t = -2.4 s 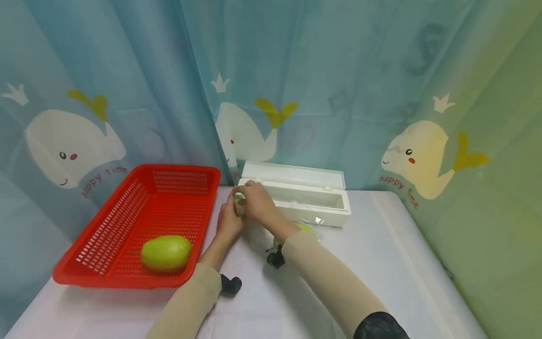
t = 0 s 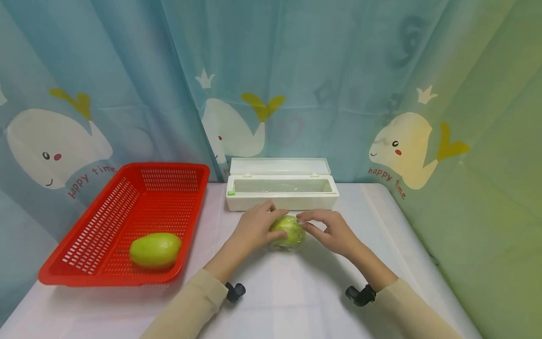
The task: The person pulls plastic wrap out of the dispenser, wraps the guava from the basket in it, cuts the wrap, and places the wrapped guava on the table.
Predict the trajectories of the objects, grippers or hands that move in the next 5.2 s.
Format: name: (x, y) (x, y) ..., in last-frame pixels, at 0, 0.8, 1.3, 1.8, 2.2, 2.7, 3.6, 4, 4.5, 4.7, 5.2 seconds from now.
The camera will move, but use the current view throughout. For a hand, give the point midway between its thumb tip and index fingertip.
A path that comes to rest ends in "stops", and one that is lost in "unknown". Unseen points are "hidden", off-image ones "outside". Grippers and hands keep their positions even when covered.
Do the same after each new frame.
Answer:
left hand: (288, 225) (282, 216) (283, 211) (280, 212) (283, 221) (287, 218) (269, 216) (281, 218) (279, 214) stops
right hand: (300, 225) (292, 241) (283, 261) (306, 212) (302, 219) (297, 245) (280, 243) (285, 242) (279, 248) (281, 251) (288, 230)

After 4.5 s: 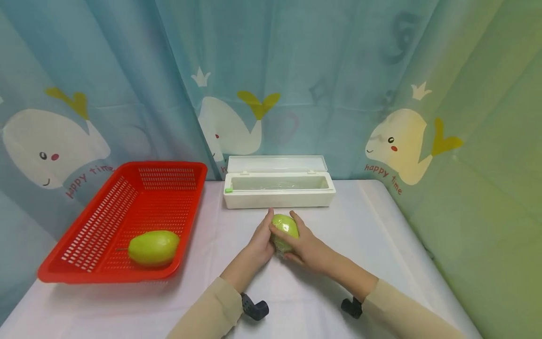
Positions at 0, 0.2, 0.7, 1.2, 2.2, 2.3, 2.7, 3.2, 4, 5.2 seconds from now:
green guava: (285, 233) (284, 234) (286, 229) (282, 211) (282, 212) (282, 211) (282, 215) (278, 214) (277, 219) (289, 231)
clear plastic wrap sheet: (285, 234) (284, 235) (286, 231) (284, 212) (282, 213) (282, 212) (282, 216) (278, 216) (277, 221) (289, 233)
left hand: (277, 211) (277, 212) (277, 210) (272, 194) (267, 195) (268, 195) (266, 201) (264, 202) (267, 200) (277, 209)
right hand: (276, 244) (279, 247) (285, 227) (286, 211) (277, 225) (278, 224) (283, 221) (279, 221) (273, 223) (294, 221)

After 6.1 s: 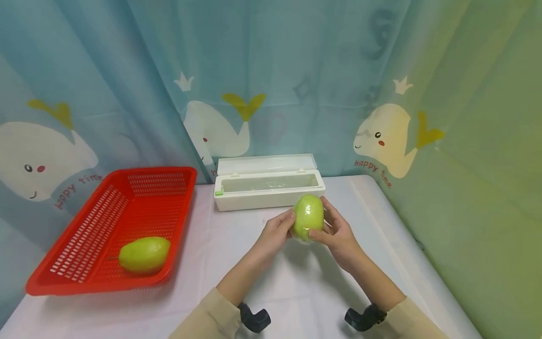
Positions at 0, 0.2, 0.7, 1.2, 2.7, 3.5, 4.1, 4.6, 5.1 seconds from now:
green guava: (308, 218) (311, 215) (328, 206) (334, 208) (352, 203) stops
clear plastic wrap sheet: (308, 219) (311, 216) (328, 208) (334, 209) (352, 205) (348, 202) stops
left hand: (297, 212) (299, 212) (316, 205) (323, 206) (342, 209) (320, 206) (254, 180) (229, 188) (235, 186)
right hand: (315, 215) (318, 218) (336, 212) (344, 214) (362, 207) (366, 201) (330, 180) (290, 180) (283, 182)

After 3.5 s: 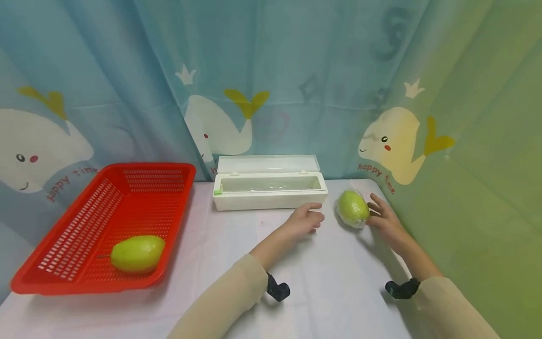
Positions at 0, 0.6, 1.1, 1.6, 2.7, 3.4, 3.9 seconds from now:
left hand: (322, 210) (255, 181) (229, 188) (235, 186) (245, 190) (239, 184) (235, 185)
right hand: (370, 206) (333, 183) (292, 182) (284, 183) (285, 179) (286, 185) (289, 187)

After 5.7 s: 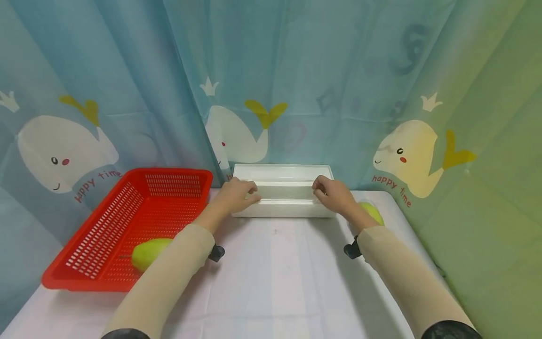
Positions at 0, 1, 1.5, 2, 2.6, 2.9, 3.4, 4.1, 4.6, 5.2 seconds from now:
roll of clear plastic wrap: (283, 192) (295, 191) (295, 190) (295, 191) (297, 191) (296, 191) (302, 191) (300, 191) (297, 190) (295, 190)
left hand: (257, 195) (287, 195) (284, 193) (285, 192) (286, 193) (281, 189) (298, 189) (294, 186) (283, 191) (282, 189)
right hand: (315, 190) (315, 181) (314, 178) (314, 178) (314, 177) (314, 178) (313, 179) (305, 187) (307, 185) (306, 181)

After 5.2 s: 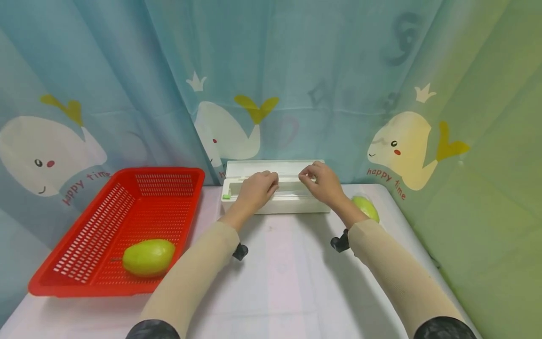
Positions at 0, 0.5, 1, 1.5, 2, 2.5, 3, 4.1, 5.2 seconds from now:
left hand: (275, 186) (273, 186) (266, 188) (265, 183) (269, 189) (256, 189) (259, 192) (248, 191) (255, 187)
right hand: (300, 177) (300, 175) (302, 174) (305, 173) (306, 170) (305, 170) (304, 168) (305, 165) (312, 165)

